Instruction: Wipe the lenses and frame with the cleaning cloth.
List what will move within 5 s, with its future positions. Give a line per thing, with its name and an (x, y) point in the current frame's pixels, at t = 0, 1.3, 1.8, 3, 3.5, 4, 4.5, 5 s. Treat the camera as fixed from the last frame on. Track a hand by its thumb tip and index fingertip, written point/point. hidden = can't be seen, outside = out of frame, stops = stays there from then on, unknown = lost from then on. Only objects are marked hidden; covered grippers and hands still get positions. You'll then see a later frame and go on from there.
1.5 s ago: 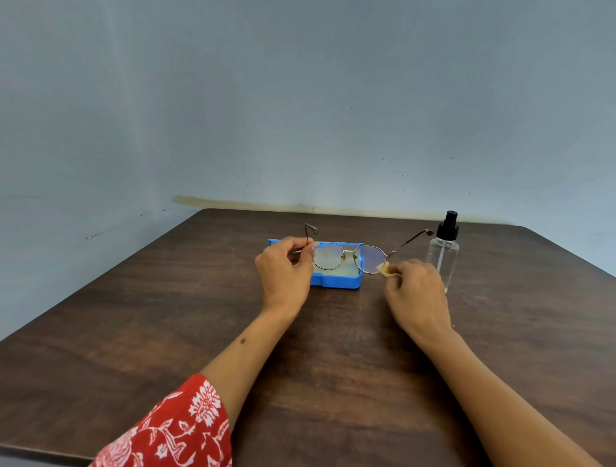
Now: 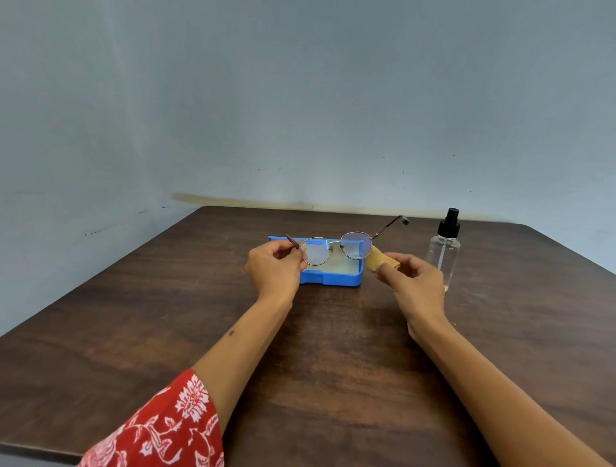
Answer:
yellow cleaning cloth: (381, 261) (374, 248) (356, 249) (358, 248) (371, 247) (364, 251) (356, 251) (367, 251)
left hand: (300, 249)/(302, 244) (309, 248)/(309, 240) (308, 246)/(307, 239) (308, 243)/(309, 238) (308, 246)/(310, 238) stops
right hand: (379, 266)/(380, 256) (374, 268)/(373, 252) (358, 271)/(357, 252) (362, 268)/(358, 246) (375, 268)/(371, 248) (370, 274)/(363, 250) (360, 275)/(356, 254) (373, 266)/(368, 248)

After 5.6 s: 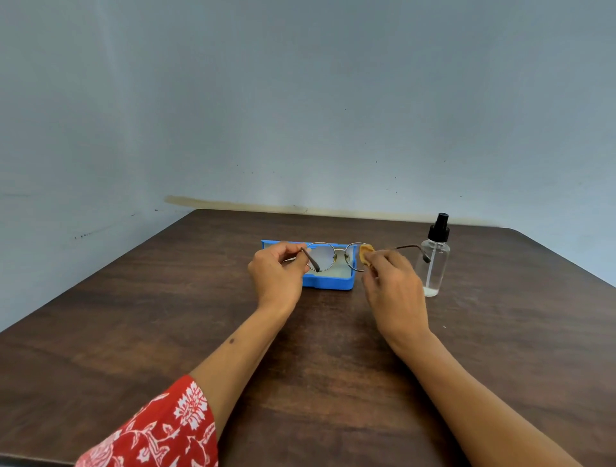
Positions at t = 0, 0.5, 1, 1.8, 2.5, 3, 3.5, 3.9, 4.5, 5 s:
wire-frame eyeglasses: (340, 252) (343, 255) (343, 253) (328, 243) (331, 247) (338, 253) (328, 248) (342, 259) (369, 260) (358, 249)
yellow cleaning cloth: (366, 253) (357, 246) (357, 243) (358, 243) (351, 253) (351, 256) (374, 259) (377, 248) (393, 265) (378, 271)
left hand: (306, 253)/(310, 245) (311, 253)/(313, 248) (311, 251)/(312, 246) (295, 244)/(298, 239) (299, 248)/(301, 239) (302, 251)/(307, 244) (292, 245)/(296, 243) (306, 252)/(305, 245) (326, 250)/(333, 252) (320, 242)/(326, 251)
right hand: (369, 269)/(366, 257) (360, 272)/(357, 259) (365, 287)/(360, 257) (367, 257)/(366, 243) (361, 266)/(359, 258) (358, 280)/(355, 263) (384, 264)/(378, 260) (386, 249)/(380, 244) (409, 246)/(398, 256) (383, 263)/(379, 266)

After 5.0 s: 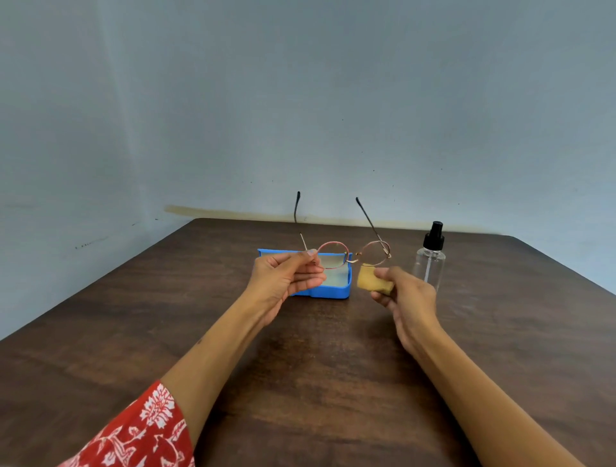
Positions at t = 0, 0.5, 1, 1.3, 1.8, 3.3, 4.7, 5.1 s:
wire-frame eyeglasses: (353, 258) (350, 263) (358, 255) (361, 253) (357, 255) (335, 265) (345, 260) (342, 259)
yellow cleaning cloth: (373, 279) (359, 248) (329, 257) (337, 248) (332, 248) (340, 246) (317, 256) (317, 258)
right hand: (379, 272)/(375, 274) (368, 262)/(365, 250) (332, 278)/(326, 261) (341, 276)/(335, 252) (341, 279)/(330, 252) (345, 276)/(337, 249) (327, 281)/(316, 260) (328, 286)/(317, 263)

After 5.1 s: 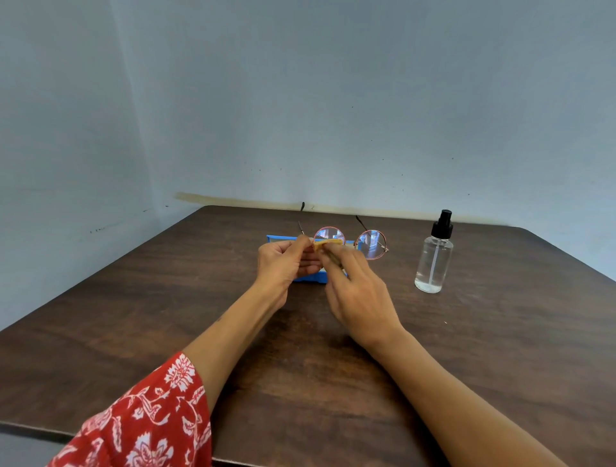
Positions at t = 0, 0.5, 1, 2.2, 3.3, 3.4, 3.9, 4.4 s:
wire-frame eyeglasses: (350, 245) (348, 243) (349, 242) (344, 244) (343, 246) (332, 244) (341, 247) (338, 246)
yellow cleaning cloth: (325, 244) (324, 245) (328, 246) (370, 243) (353, 240) (339, 237) (347, 237) (344, 236)
right hand: (336, 270)/(325, 249) (333, 274)/(323, 251) (336, 274)/(326, 252) (370, 261)/(371, 236) (356, 266)/(351, 235) (346, 269)/(336, 243) (353, 264)/(347, 238) (352, 265)/(345, 239)

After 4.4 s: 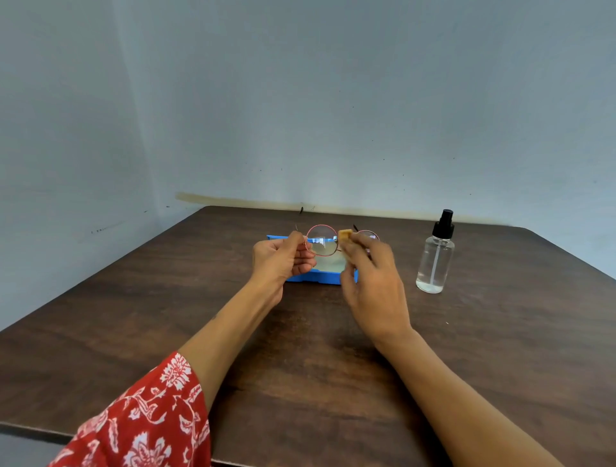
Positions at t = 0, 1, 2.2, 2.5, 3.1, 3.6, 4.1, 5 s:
yellow cleaning cloth: (345, 236) (367, 232) (356, 242) (378, 243) (362, 248) (349, 251) (341, 250) (395, 257)
right hand: (352, 265)/(346, 240) (372, 261)/(364, 235) (355, 271)/(353, 242) (373, 260)/(377, 234) (358, 269)/(358, 240) (348, 273)/(346, 245) (341, 278)/(339, 249) (385, 265)/(396, 244)

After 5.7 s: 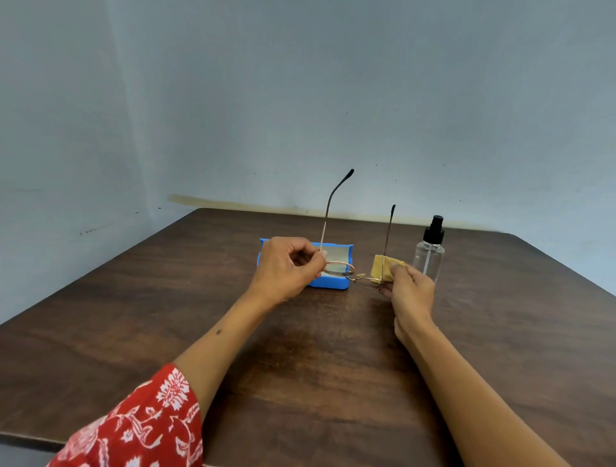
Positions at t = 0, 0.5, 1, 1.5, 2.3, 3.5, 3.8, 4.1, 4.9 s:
wire-frame eyeglasses: (355, 274) (354, 278) (355, 284) (364, 299) (361, 297) stops
yellow cleaning cloth: (386, 269) (382, 269) (386, 272) (411, 253) (403, 261) (408, 258) (396, 277) (403, 266) (404, 260)
left hand: (324, 252)/(324, 259) (316, 260)/(319, 264) (320, 269)/(320, 267) (329, 294)/(329, 287) stops
right hand: (395, 264)/(385, 275) (382, 267)/(389, 259) (390, 266)/(391, 257) (413, 251)/(427, 237) (401, 259)/(415, 246) (404, 257)/(417, 244) (395, 276)/(403, 267) (399, 265)/(409, 254) (400, 259)/(413, 245)

